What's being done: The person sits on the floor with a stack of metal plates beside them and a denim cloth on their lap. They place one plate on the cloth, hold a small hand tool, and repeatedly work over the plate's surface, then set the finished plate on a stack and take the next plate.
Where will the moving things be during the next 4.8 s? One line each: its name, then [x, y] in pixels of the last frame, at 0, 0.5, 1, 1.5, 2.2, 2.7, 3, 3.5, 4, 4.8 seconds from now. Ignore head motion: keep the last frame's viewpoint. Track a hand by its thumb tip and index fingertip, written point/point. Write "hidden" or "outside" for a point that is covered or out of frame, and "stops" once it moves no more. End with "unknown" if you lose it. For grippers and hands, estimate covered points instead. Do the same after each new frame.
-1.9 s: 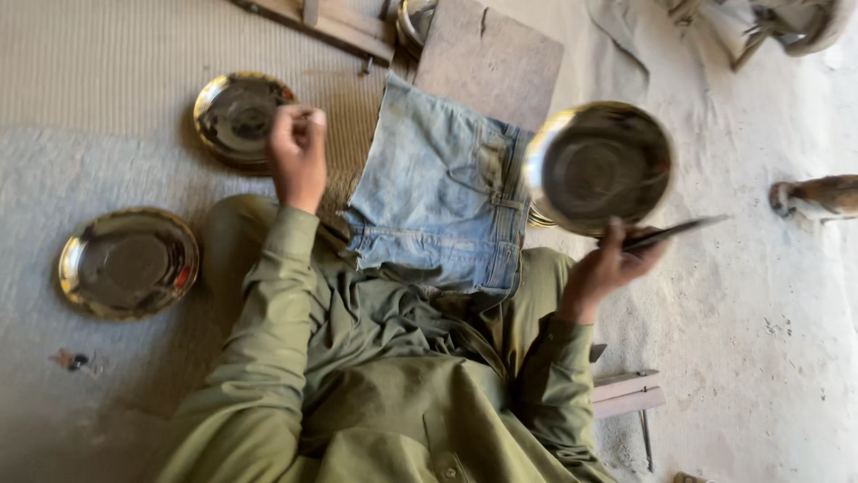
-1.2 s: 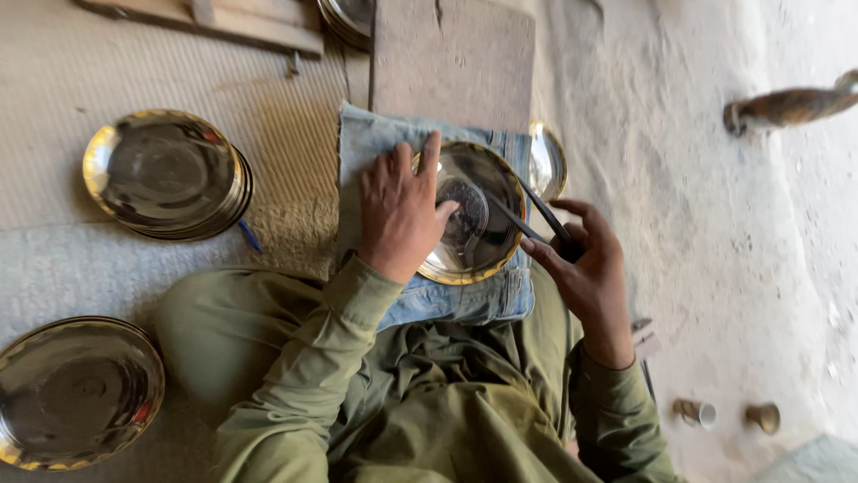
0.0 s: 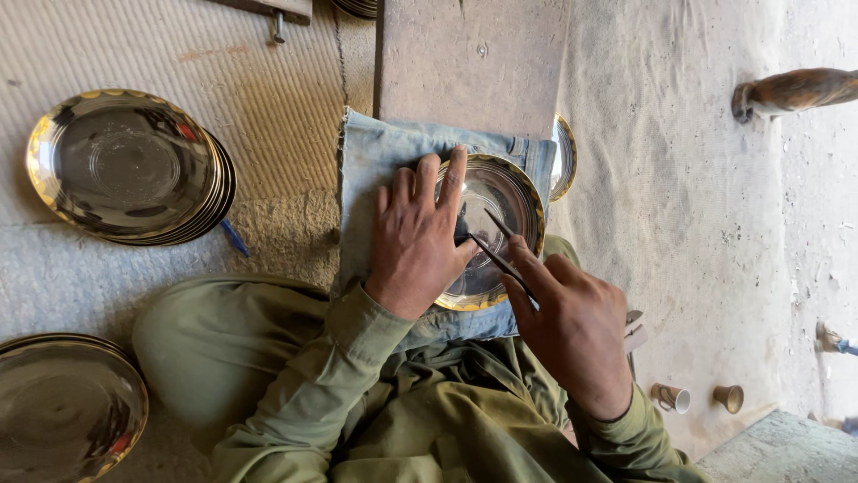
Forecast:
gold-rimmed metal plate: [472, 232] [474, 229] [472, 232] [468, 220] [463, 210] [459, 197] [467, 195] [252, 154] [135, 169] [114, 155]
gold-rimmed metal plate: [560, 157] [560, 157] [560, 157] [560, 157] [560, 157] [560, 157] [560, 157] [560, 157] [535, 150] [461, 229]
metal dividers: [511, 259] [501, 234] [468, 254] [473, 259] [477, 254] [486, 251] [506, 250] [651, 166] [564, 165] [548, 217]
left hand: [476, 245]/[453, 142] [447, 219]/[419, 164] [425, 180]/[409, 193] [451, 140]/[428, 155] [416, 194]/[393, 182] [493, 132]/[477, 120] [524, 186]/[522, 171] [140, 134]/[120, 118] [76, 209]/[42, 184] [383, 202]/[358, 178]
right hand: [503, 282]/[510, 241] [508, 249]/[504, 223] [489, 284]/[487, 277] [495, 278]/[482, 269] [497, 269]/[482, 270] [520, 262]/[493, 265] [527, 255]/[489, 257] [630, 173]/[619, 168] [538, 167]/[552, 174] [513, 211]/[534, 207]

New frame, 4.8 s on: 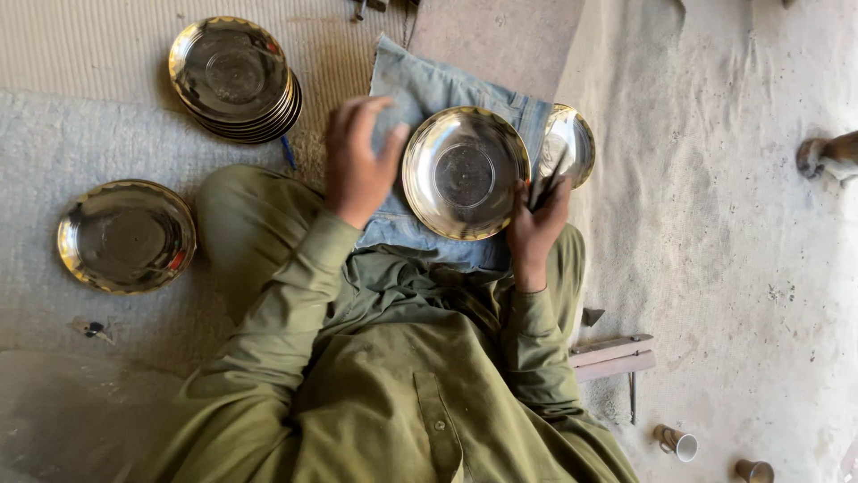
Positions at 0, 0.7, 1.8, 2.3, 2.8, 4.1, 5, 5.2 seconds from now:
gold-rimmed metal plate: [466, 173] [466, 167] [450, 169] [448, 168] [456, 165] [463, 162] stops
metal dividers: [548, 181] [519, 192] [715, 348] [704, 354] [704, 354] hidden hidden hidden
metal dividers: hidden hidden hidden [783, 348] [652, 302] [425, 275] [412, 309] [410, 315]
left hand: [403, 128]/[387, 103] [444, 148]/[441, 113] [428, 132]/[419, 116] [425, 130]/[418, 115] [432, 124]/[423, 107] [414, 289]/[403, 284] [420, 304]/[405, 301] [418, 308]/[401, 305]
right hand: [522, 178]/[541, 177] [504, 209]/[535, 179] [719, 355]/[709, 344] [839, 392]/[840, 358] [674, 291]/[666, 284] [420, 281]/[420, 276] [395, 324]/[411, 312] [393, 332]/[413, 319]

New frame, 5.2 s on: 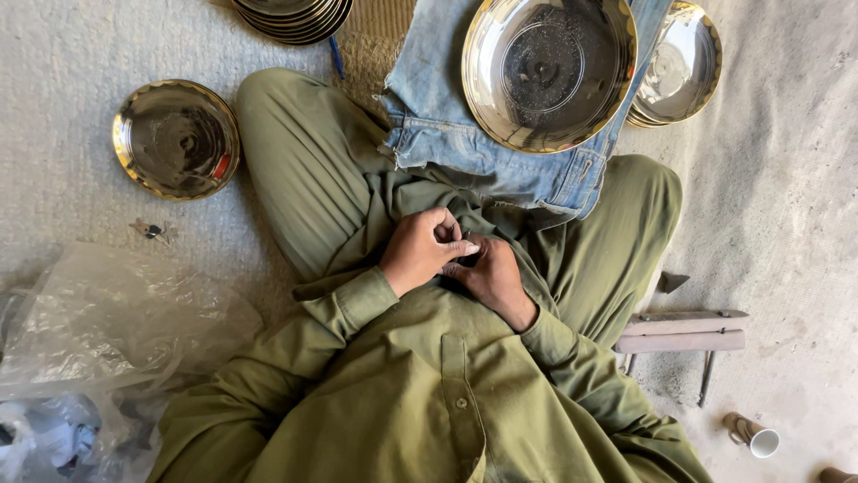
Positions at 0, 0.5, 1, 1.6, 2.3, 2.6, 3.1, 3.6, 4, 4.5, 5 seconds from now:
gold-rimmed metal plate: [550, 68] [550, 68] [552, 60] [553, 59] [561, 61] [563, 72] [565, 79] [566, 80] [563, 78] stops
metal dividers: [463, 254] [463, 254] [590, 211] [524, 192] [616, 142] [625, 107] [597, 103] [596, 101] [593, 98] [573, 57] [564, 51]
left hand: [472, 246]/[454, 241] [467, 247]/[447, 232] [513, 70]/[508, 38] [553, 198]/[540, 199] [523, 68]/outside [566, 82]/outside [568, 108]/outside [566, 108]/outside [565, 103]/outside [568, 93]/outside [565, 92]/outside
right hand: [442, 270]/[464, 259] [436, 273]/[452, 255] [534, 219]/[582, 177] [496, 206]/[513, 176] [585, 160]/[616, 142] [607, 132]/[635, 73] [585, 122]/[604, 69] [583, 118]/[604, 67] [580, 117]/[596, 66] [584, 59]/[584, 40] [592, 46]/[600, 53]

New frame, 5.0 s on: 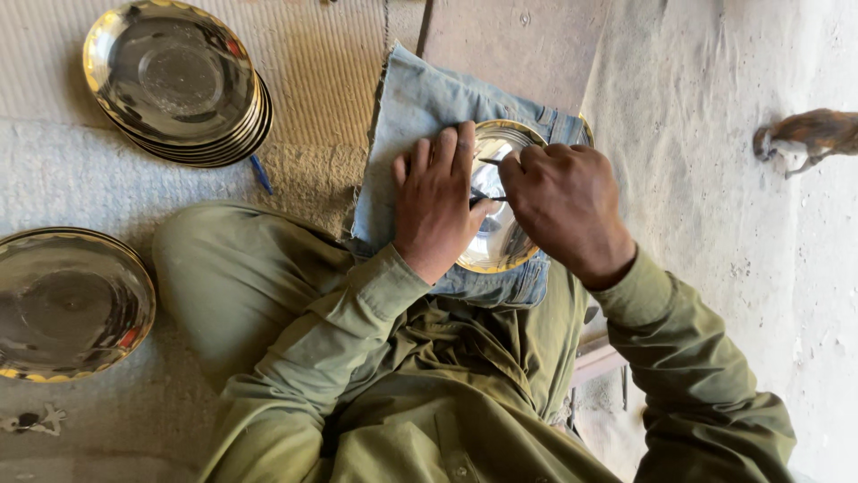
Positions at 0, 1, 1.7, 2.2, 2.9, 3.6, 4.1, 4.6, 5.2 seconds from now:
metal dividers: [496, 181] [501, 181] [502, 181] [504, 182] [487, 200] [519, 181] [508, 183] [507, 195] [499, 206]
left hand: [496, 206]/[466, 121] [492, 204]/[466, 119] [491, 203]/[467, 115] [456, 152]/[460, 119] [451, 148]/[463, 120] [452, 136]/[446, 139] [468, 113]/[453, 122] [450, 128]/[434, 140] [418, 185]/[398, 189]
right hand: [519, 179]/[526, 184] [509, 208]/[521, 166] [507, 206]/[518, 165] [504, 201]/[529, 188] [511, 227]/[497, 212] [514, 201]/[519, 172] [504, 203]/[523, 194] [498, 211]/[519, 204] [496, 217]/[516, 207]

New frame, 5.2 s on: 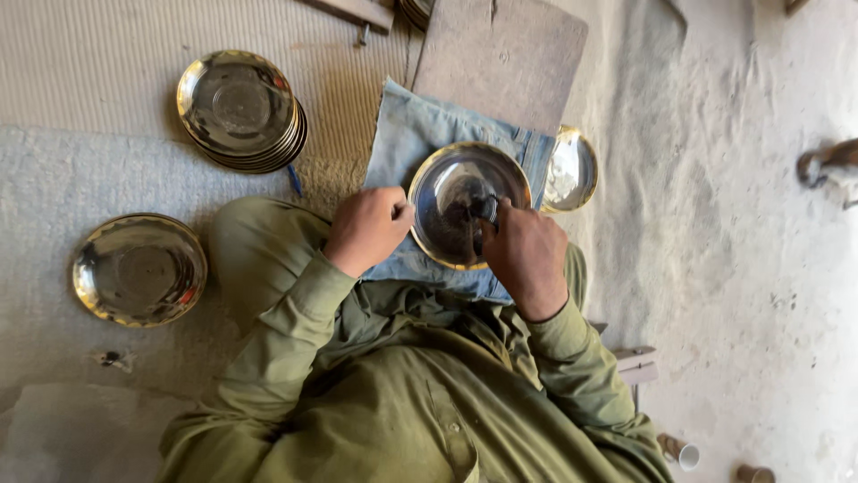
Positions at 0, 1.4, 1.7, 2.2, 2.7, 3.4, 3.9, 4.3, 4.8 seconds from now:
gold-rimmed metal plate: [469, 205] [413, 192] [208, 80] [236, 101] stops
gold-rimmed metal plate: [568, 168] [568, 168] [573, 173] [592, 212] [512, 191] [464, 189] [441, 171] [439, 173] [449, 184]
metal dividers: [485, 215] [594, 193] [584, 190] [625, 231] [574, 220] [527, 226] [502, 217] [503, 213] [500, 198]
left hand: [418, 195]/[402, 198] [343, 186]/[341, 192] [189, 134]/[146, 119] [244, 130]/[201, 121] [291, 155]/[278, 145] [482, 215]/[444, 130] [481, 216]/[448, 133] [480, 216]/[448, 132] [475, 206]/[449, 132]
right hand: [481, 224]/[501, 217] [576, 185]/[583, 197] [561, 184]/[573, 194] [609, 206]/[612, 212] [555, 214]/[581, 211] [512, 237]/[534, 202] [492, 232]/[507, 194] [493, 231]/[506, 191] [494, 215]/[496, 179]

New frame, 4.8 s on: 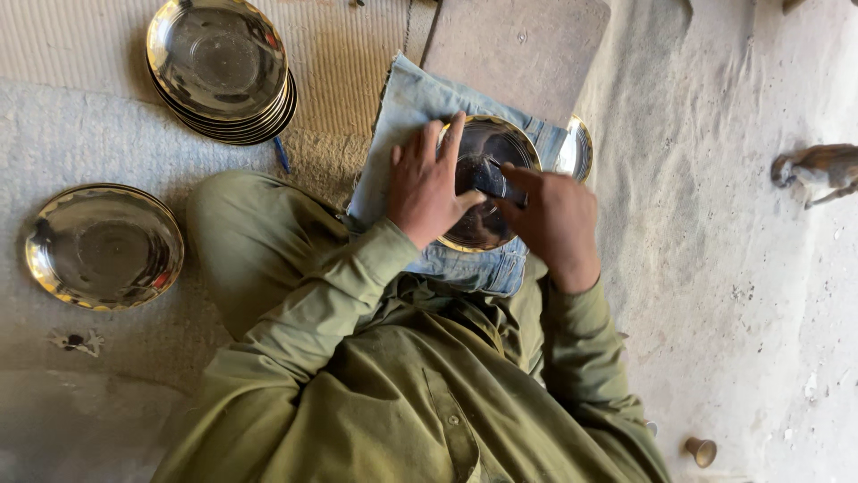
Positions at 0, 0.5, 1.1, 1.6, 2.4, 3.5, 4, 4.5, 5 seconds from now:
gold-rimmed metal plate: [481, 182] [474, 180] [469, 181] [469, 183] [471, 181] [465, 173] [220, 64] [211, 51] [209, 52]
gold-rimmed metal plate: [575, 149] [575, 149] [575, 149] [575, 149] [575, 149] [575, 149] [543, 148] [569, 177] [503, 164]
metal dividers: [505, 186] [503, 185] [494, 183] [490, 187] [488, 187] [636, 167] [562, 174] [610, 205] [586, 199]
left hand: [476, 192]/[457, 113] [427, 145]/[413, 153] [412, 169]/[400, 171] [416, 170]/[398, 177] [455, 118]/[436, 120] [412, 173]/[399, 165] [213, 97]/[163, 77] [261, 99]/[199, 77] [283, 114]/[212, 84]
right hand: [498, 204]/[503, 167] [492, 198]/[502, 167] [486, 201]/[502, 187] [484, 202]/[501, 190] [482, 198]/[503, 195] [616, 168]/[622, 164] [545, 168]/[562, 184] [582, 196]/[599, 195] [554, 194]/[579, 192]

